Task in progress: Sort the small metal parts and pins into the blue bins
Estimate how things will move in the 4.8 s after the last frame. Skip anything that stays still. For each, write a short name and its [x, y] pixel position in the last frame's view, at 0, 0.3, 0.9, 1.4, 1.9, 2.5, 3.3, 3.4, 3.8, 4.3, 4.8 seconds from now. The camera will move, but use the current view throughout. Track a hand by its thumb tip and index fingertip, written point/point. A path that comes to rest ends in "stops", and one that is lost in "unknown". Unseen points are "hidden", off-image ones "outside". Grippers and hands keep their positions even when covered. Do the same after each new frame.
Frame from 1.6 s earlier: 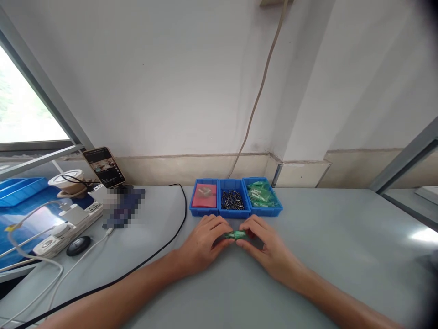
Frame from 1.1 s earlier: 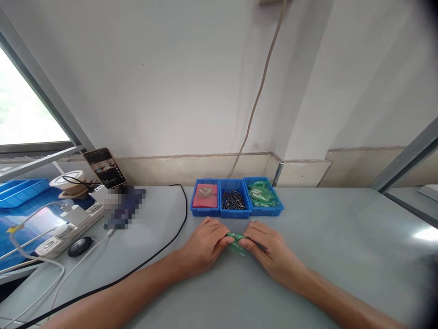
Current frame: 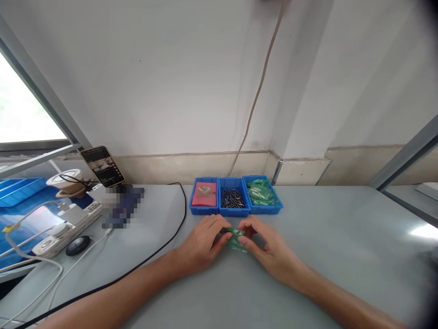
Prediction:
small green plastic bag: [237, 239] [237, 237] [237, 236] [237, 237] [239, 234] [240, 237] [239, 231] [237, 230] [235, 229] [241, 239] [275, 192]
left hand: [229, 235]/[231, 236] [233, 239]/[231, 237] [235, 241]/[231, 242] [234, 240]/[230, 241] [232, 239]/[229, 241] [230, 243]/[231, 243] [230, 236]/[229, 240] [229, 231]/[225, 238] [228, 228]/[223, 239] [229, 237]/[217, 251] [227, 240]/[233, 240]
right hand: [241, 234]/[240, 236] [242, 232]/[241, 236] [240, 237]/[243, 246] [241, 233]/[242, 239] [241, 234]/[241, 238] [248, 241]/[240, 231] [247, 236]/[242, 226] [248, 231]/[247, 224] [252, 232]/[241, 232] [251, 233]/[246, 239] [279, 194]/[280, 188]

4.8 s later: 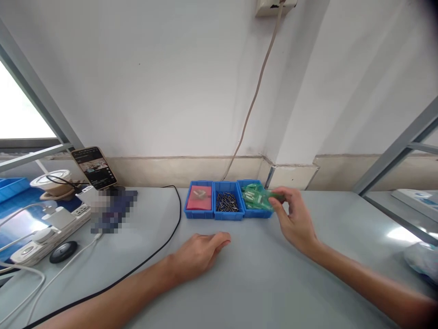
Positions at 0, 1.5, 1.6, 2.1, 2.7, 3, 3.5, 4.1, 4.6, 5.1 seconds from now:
left hand: [221, 245]/[227, 244] [208, 186]/[207, 191] [207, 185]/[205, 192] [208, 188]/[206, 195] [209, 188]/[206, 194] [209, 188]/[206, 194] [208, 185]/[205, 196] [209, 184]/[205, 193] stops
right hand: [272, 199]/[272, 193] [259, 206]/[250, 190] [259, 206]/[250, 190] unknown

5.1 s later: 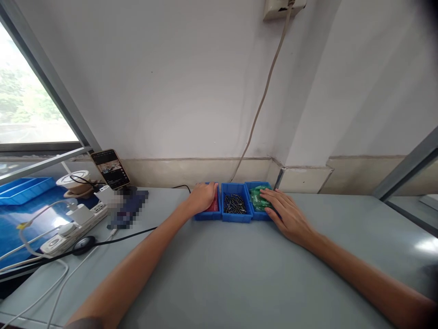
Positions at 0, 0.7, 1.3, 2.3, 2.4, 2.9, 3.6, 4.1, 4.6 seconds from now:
stack of pink plastic bags: [212, 203] [208, 192] [204, 245] [201, 259] [200, 260] [202, 260] [204, 251] stops
left hand: [217, 186]/[213, 192] [213, 173]/[210, 183] [217, 216]/[211, 229] [207, 306]/[225, 241] [196, 295]/[222, 246] [196, 282]/[215, 251] [203, 272]/[217, 245] [206, 276]/[224, 237] [228, 288]/[223, 235]

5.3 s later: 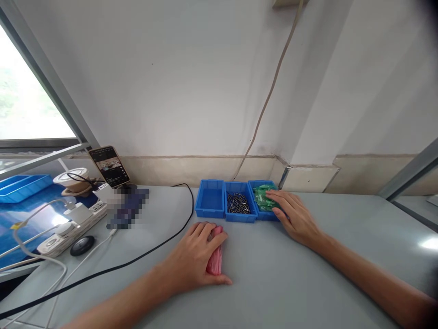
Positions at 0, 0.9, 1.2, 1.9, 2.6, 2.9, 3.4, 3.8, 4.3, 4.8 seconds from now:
bunch of green plastic bags: [264, 196] [264, 196] [264, 196] [264, 196] [264, 196] [264, 196] [264, 196] [264, 196] [269, 196] [273, 196]
left hand: [234, 290]/[226, 239] [232, 290]/[226, 239] [231, 291]/[227, 239] [232, 290]/[227, 241] [224, 283]/[225, 239] [225, 280]/[224, 236] [227, 283]/[223, 235] [225, 279]/[223, 235] [225, 278]/[223, 235] [222, 273]/[222, 239]
right hand: [273, 208]/[265, 196] [272, 208]/[264, 195] [272, 208]/[264, 194] [269, 212]/[262, 198] [268, 215]/[263, 209] [268, 215]/[262, 204] [267, 215]/[263, 206] [267, 215]/[267, 213] [269, 213]/[273, 216] [270, 211]/[277, 216]

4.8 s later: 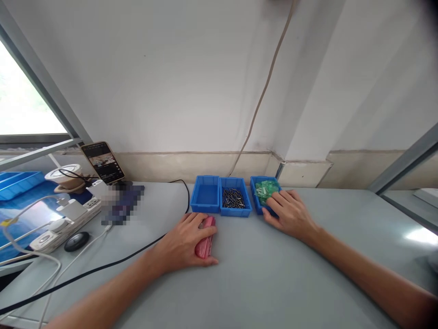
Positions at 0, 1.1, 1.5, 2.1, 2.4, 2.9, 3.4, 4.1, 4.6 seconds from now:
blue plastic bin: [234, 196] [234, 196] [234, 196] [234, 196] [234, 196] [248, 220] [249, 220] [251, 213] [254, 213]
blue plastic bin: [268, 196] [272, 197] [275, 197] [282, 195] stops
pile of metal pins: [233, 198] [233, 198] [233, 198] [233, 198] [233, 198] [248, 222] [247, 223] [251, 220] [253, 225]
bunch of green plastic bags: [267, 190] [271, 190] [274, 189] [281, 192] stops
left hand: [217, 265]/[217, 233] [217, 262]/[215, 235] [217, 261]/[214, 237] [217, 261]/[213, 239] [219, 263]/[213, 241] [219, 271]/[217, 236] [235, 284]/[237, 246] [261, 303]/[256, 253] [264, 291]/[260, 252]
right hand: [264, 205]/[271, 210] [265, 205]/[273, 211] [269, 207]/[278, 212] [265, 213]/[265, 207] [250, 230]/[240, 208] [264, 220]/[263, 219] [262, 219]/[273, 230] [269, 215]/[272, 224] [264, 221]/[266, 195]

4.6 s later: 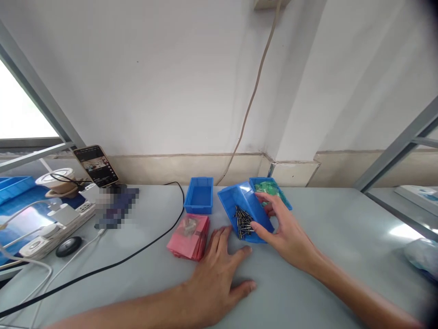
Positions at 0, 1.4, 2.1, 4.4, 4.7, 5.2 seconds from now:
blue plastic bin: [245, 213] [238, 200] [230, 193] [226, 196] stops
pile of metal pins: [244, 224] [245, 258] stops
bunch of green plastic bags: [270, 189] [270, 189] [270, 189] [262, 194] [261, 193] [255, 189]
right hand: [253, 220]/[256, 195] [249, 196]/[245, 181] [238, 189]/[237, 186] [268, 205]/[254, 188] [267, 202]/[254, 190] [258, 196]/[250, 189]

